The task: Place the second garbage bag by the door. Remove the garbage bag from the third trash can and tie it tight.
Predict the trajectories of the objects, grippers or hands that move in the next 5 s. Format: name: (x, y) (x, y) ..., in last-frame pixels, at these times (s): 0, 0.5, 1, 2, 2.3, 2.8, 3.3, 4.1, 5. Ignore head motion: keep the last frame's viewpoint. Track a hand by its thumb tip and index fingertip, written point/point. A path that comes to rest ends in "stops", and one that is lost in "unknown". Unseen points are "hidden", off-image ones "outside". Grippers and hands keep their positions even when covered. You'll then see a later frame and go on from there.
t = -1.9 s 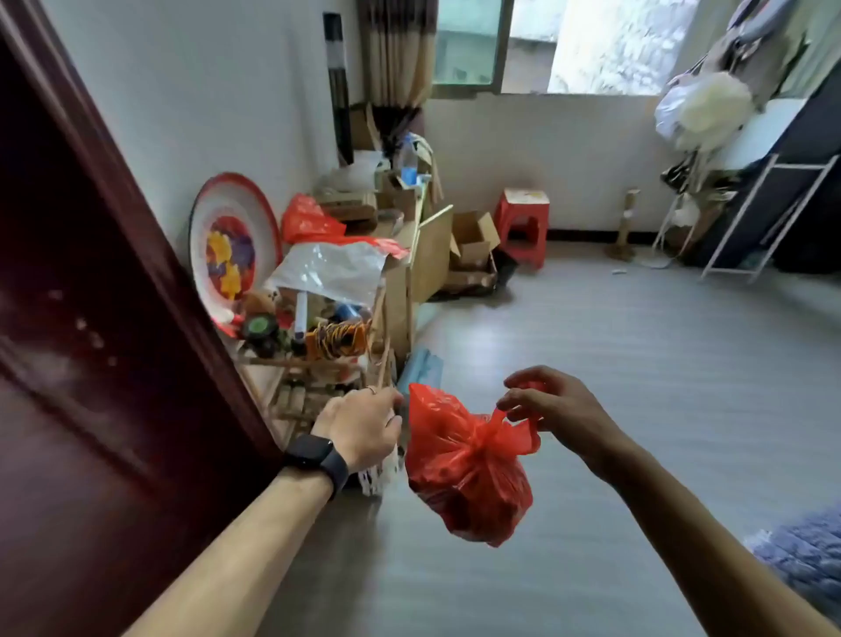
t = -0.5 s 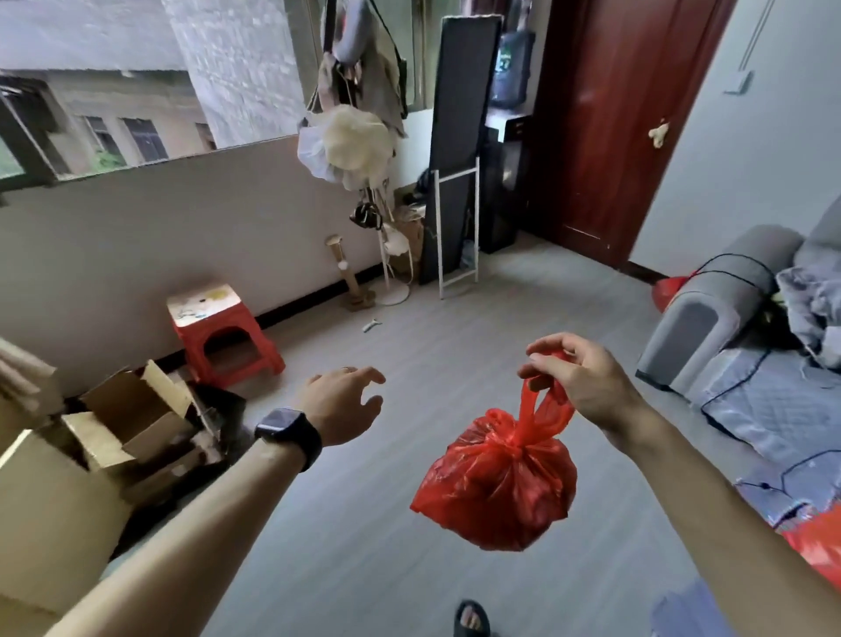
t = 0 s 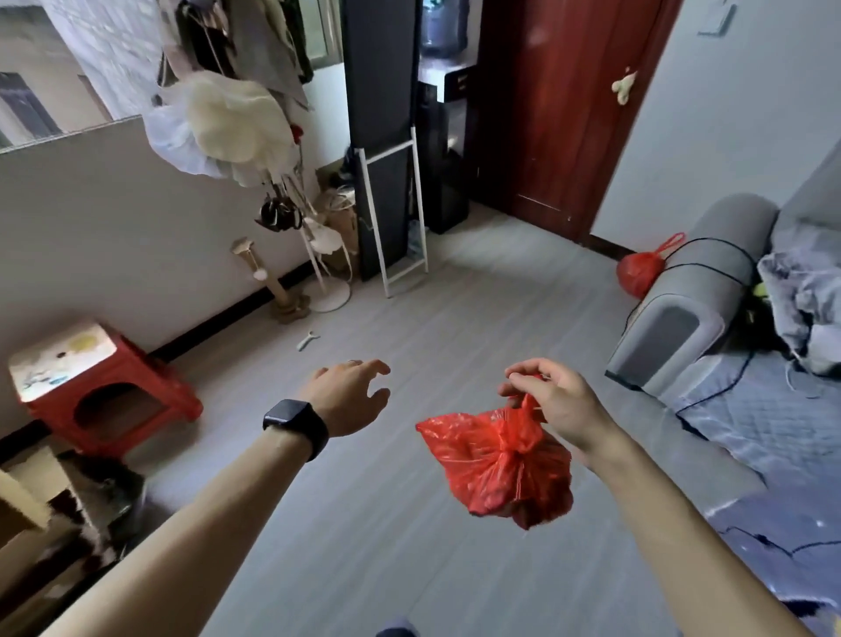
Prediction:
small knotted red garbage bag: (505, 464) (512, 283) (565, 214) (630, 147) (639, 152) (619, 187) (608, 212) (636, 108) hidden
left hand: (389, 386)/(389, 365) (456, 242)/(457, 238) (527, 187)/(527, 186) (603, 127)/(603, 129) (615, 125)/(617, 123) (606, 152)/(621, 140) (601, 166)/(617, 152) (617, 110)/(616, 114) (520, 102)/(502, 103)
right hand: (513, 377)/(507, 378) (539, 249)/(534, 251) (583, 192)/(579, 192) (637, 138)/(634, 141) (644, 146)/(642, 149) (627, 181)/(624, 184) (616, 205)/(615, 211) (640, 94)/(635, 99) (535, 74)/(527, 81)

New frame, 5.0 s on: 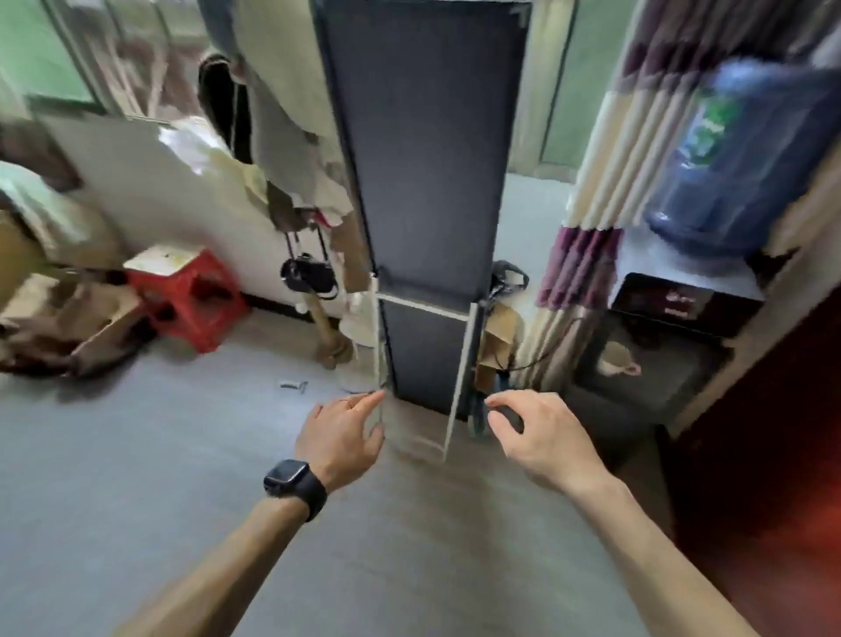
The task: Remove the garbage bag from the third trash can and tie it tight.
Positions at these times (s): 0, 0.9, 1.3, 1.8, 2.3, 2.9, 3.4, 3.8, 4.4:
left hand: (381, 425)/(382, 390) outside outside outside unknown
right hand: (491, 413)/(485, 405) outside outside outside unknown

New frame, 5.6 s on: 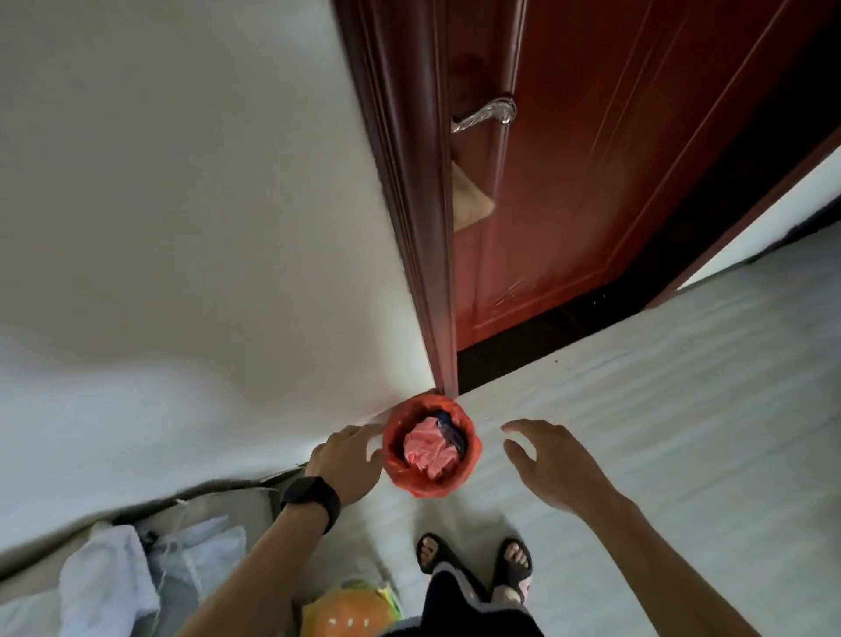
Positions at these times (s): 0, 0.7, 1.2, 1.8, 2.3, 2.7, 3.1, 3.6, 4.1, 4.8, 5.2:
red garbage bag with pink trash: (431, 445) (431, 445) (431, 445) (429, 450) (409, 471) (396, 483) (401, 475) (400, 471) (401, 467) (380, 487) (387, 490)
left hand: (381, 445)/(384, 419) (416, 442)/(426, 421) (451, 423)/(459, 404) (451, 420)/(461, 403) (398, 440)/(393, 416) (388, 447)/(384, 440) (395, 438)/(390, 435) (390, 453)/(394, 452) (385, 435)/(400, 442) (387, 443)/(389, 447) (406, 437)/(410, 438)
right hand: (507, 439)/(502, 423) (476, 451)/(484, 452) (479, 433)/(481, 441) (463, 396)/(460, 402) (433, 438)/(432, 436) (414, 456)/(417, 460) (432, 472)/(433, 476) (434, 476)/(436, 475) (435, 475)/(436, 473) (402, 465)/(418, 458) (420, 463)/(425, 461)

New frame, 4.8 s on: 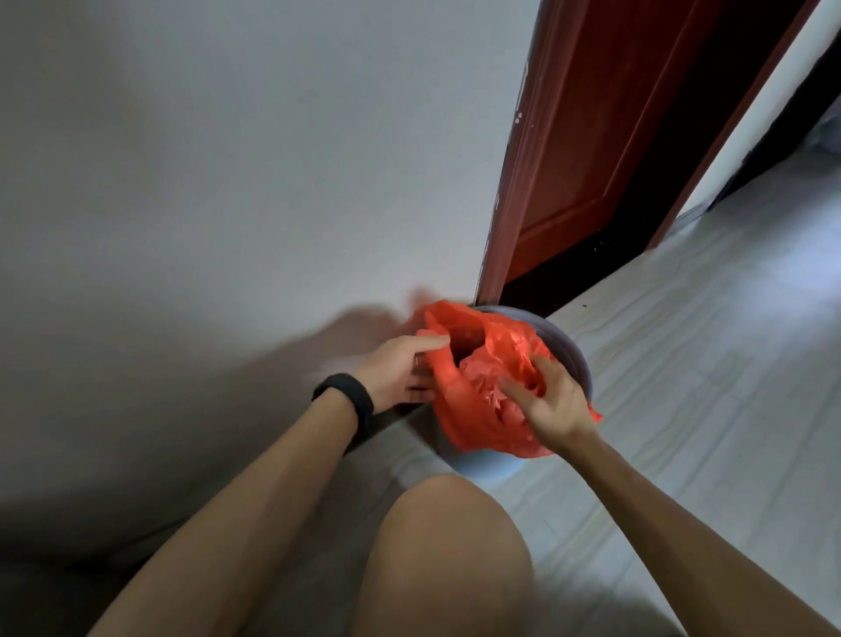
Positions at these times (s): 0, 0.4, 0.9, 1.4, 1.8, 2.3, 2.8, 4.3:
red garbage bag with pink trash: (489, 381) (513, 375) (520, 355) (578, 309) (724, 246) outside (765, 459) (711, 479)
left hand: (449, 340)/(451, 354) (495, 302)/(498, 315) (474, 406)/(447, 366) (438, 415)/(453, 392) (460, 378)/(471, 364) outside/(813, 245) (703, 346)/(702, 390) (733, 421)/(715, 413)
right hand: (495, 372)/(511, 365) (527, 359)/(529, 366) (577, 342)/(559, 323) (673, 236)/(658, 248) (782, 153)/(751, 162) outside outside (771, 477)/(759, 476)

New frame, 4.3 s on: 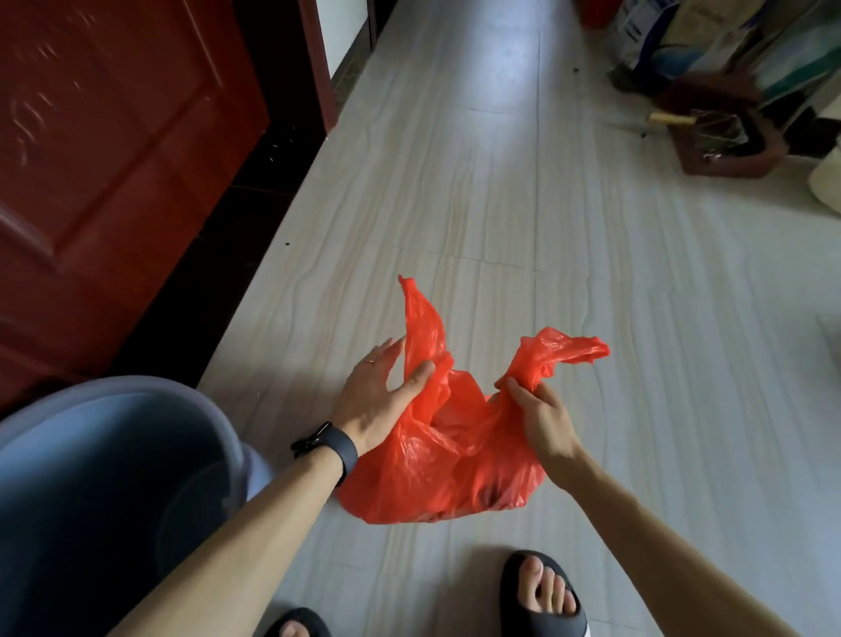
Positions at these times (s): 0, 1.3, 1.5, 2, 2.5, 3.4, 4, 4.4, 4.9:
red garbage bag with pink trash: (444, 453) (457, 435) (456, 469) (456, 492) (457, 490) (457, 497) (461, 493) (463, 480) (490, 473)
left hand: (434, 357)/(426, 340) (371, 343)/(388, 349) (373, 349)/(409, 359) (446, 387)/(456, 405) (458, 413)/(459, 389) (466, 419)/(459, 435) (468, 377)/(473, 427) (404, 406)/(407, 386) (343, 434)/(354, 413)
right hand: (504, 379)/(494, 387) (536, 386)/(516, 391) (509, 418)/(485, 419) (504, 392)/(490, 406) (472, 440)/(466, 446) (478, 430)/(476, 446) (486, 419)/(480, 406) (525, 399)/(514, 411) (623, 473)/(625, 474)

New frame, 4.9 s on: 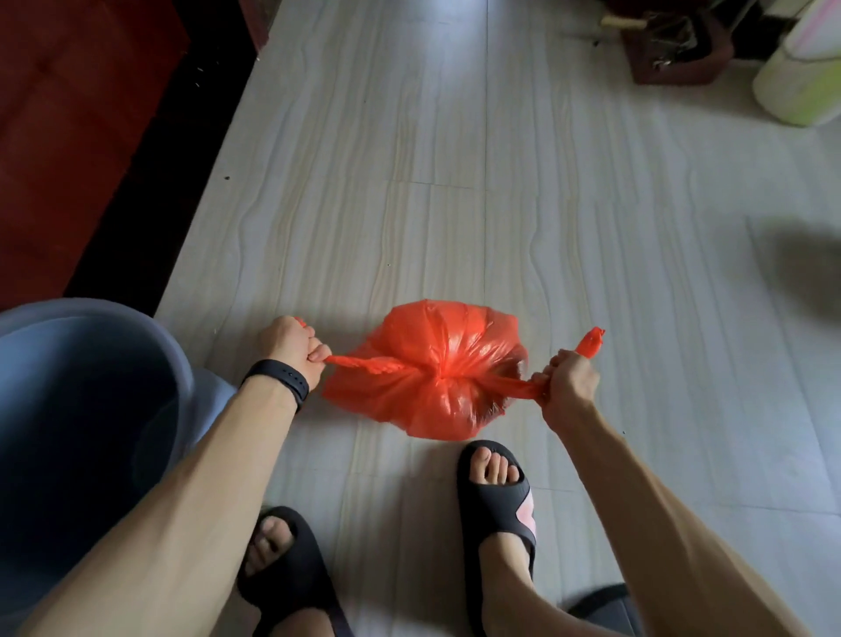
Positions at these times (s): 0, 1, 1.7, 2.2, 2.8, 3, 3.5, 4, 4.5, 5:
red garbage bag with pink trash: (436, 372) (437, 367) (435, 364) (429, 411) (421, 411) (421, 420) (417, 436) (420, 419) (428, 403) (411, 361)
left hand: (295, 349)/(303, 328) (392, 312)/(386, 339) (415, 326)/(413, 338) (408, 364)/(413, 359) (451, 364)/(447, 357) (447, 366)/(444, 371) (434, 368)/(443, 382) (452, 350)/(450, 356) (439, 337)/(435, 342) (363, 338)/(379, 330)
right hand: (557, 363)/(557, 362) (553, 340)/(530, 358) (464, 331)/(458, 344) (432, 344)/(429, 369) (457, 338)/(448, 351) (455, 347)/(448, 362) (444, 376)/(455, 367) (450, 348)/(455, 345) (457, 322)/(453, 339) (486, 325)/(482, 331)

